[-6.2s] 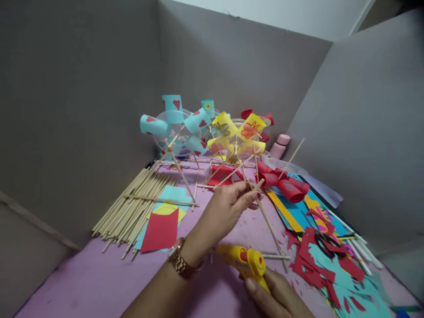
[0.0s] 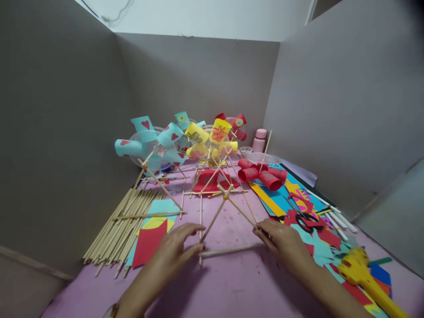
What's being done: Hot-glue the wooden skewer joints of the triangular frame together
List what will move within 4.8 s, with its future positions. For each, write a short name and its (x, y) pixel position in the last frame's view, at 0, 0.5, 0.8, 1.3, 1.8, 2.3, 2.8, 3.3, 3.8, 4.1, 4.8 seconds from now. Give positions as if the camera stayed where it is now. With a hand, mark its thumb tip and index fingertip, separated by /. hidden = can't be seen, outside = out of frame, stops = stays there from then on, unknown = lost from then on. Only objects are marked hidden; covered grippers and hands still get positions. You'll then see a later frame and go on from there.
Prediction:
triangular wooden skewer frame: (229, 225) (234, 223) (243, 215) (247, 210) (240, 215) (237, 217) (236, 220) (234, 223) stops
left hand: (205, 243)/(206, 230) (197, 251)/(200, 242) (225, 240)/(226, 228) (228, 229)/(231, 230) (216, 229)/(220, 228) (210, 231)/(215, 231) (207, 232)/(213, 232) (205, 237)/(210, 238) (206, 238)/(209, 241) (206, 239)/(210, 243) (203, 243)/(208, 242)
right hand: (255, 230)/(258, 239) (258, 225)/(258, 234) (257, 221)/(257, 231) (264, 218)/(265, 229) (262, 220)/(263, 230) (261, 222)/(261, 231) (261, 223)/(261, 233) (260, 226)/(262, 235) (258, 226)/(261, 235) (257, 226)/(260, 235) (277, 242)/(267, 241)

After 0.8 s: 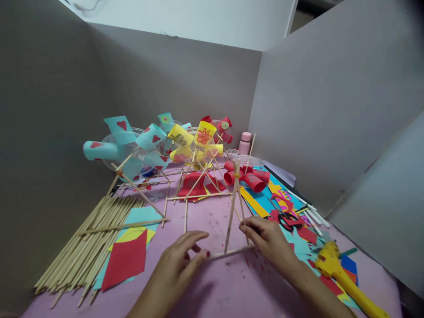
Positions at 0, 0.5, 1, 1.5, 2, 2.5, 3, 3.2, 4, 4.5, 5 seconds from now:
triangular wooden skewer frame: (229, 221) (232, 215) (226, 221) (223, 224) (222, 226) (220, 230) (218, 228) (218, 229) (219, 230) stops
left hand: (209, 250)/(211, 237) (213, 237)/(216, 238) (201, 239)/(205, 237) (194, 241)/(200, 240) (191, 243)/(197, 241) (189, 249)/(195, 248) (190, 249)/(194, 251) (190, 250)/(195, 253) (187, 254)/(193, 252) (187, 256)/(193, 256) (186, 257)/(193, 257)
right hand: (242, 226)/(242, 237) (249, 223)/(250, 234) (247, 225)/(248, 235) (246, 227)/(247, 236) (246, 228)/(247, 238) (245, 231)/(248, 240) (244, 231)/(247, 240) (243, 231)/(246, 240) (262, 245)/(252, 246) (256, 245)/(250, 246) (256, 247)/(250, 248)

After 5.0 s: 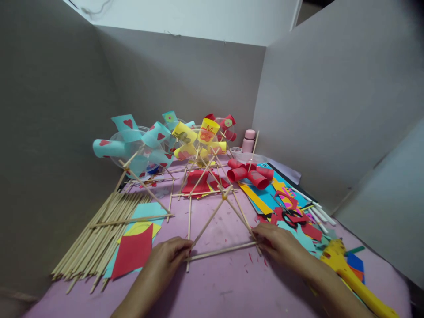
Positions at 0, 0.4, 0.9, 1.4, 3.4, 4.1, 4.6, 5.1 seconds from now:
left hand: (191, 249)/(197, 250) (190, 250)/(195, 250) (184, 262)/(192, 254) (184, 261)/(191, 246) unknown

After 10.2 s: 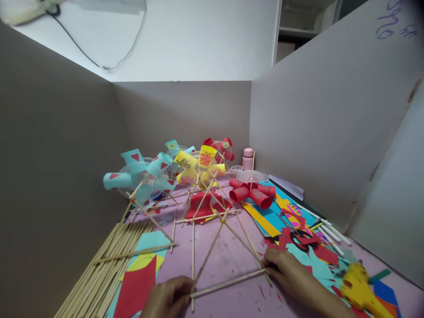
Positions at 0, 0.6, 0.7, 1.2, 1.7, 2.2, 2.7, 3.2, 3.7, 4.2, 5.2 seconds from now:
right hand: (268, 270)/(265, 275) (267, 271)/(266, 278) (267, 270)/(266, 278) (267, 270)/(266, 277) (267, 270)/(265, 277) (267, 270)/(266, 277) (267, 270)/(266, 277) (266, 269)/(263, 275) (268, 269)/(265, 273) (269, 270)/(265, 274) (272, 267)/(265, 265)

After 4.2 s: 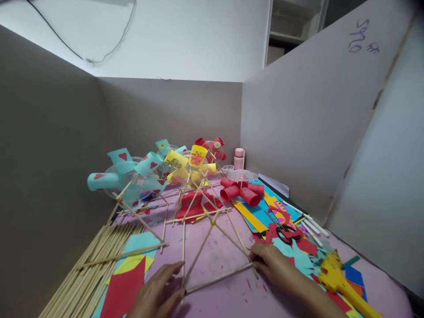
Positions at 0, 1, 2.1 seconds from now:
yellow hot glue gun: (340, 283) (340, 283) (354, 275)
right hand: (256, 264)/(252, 268) (259, 261)/(252, 261) (360, 286)/(356, 273)

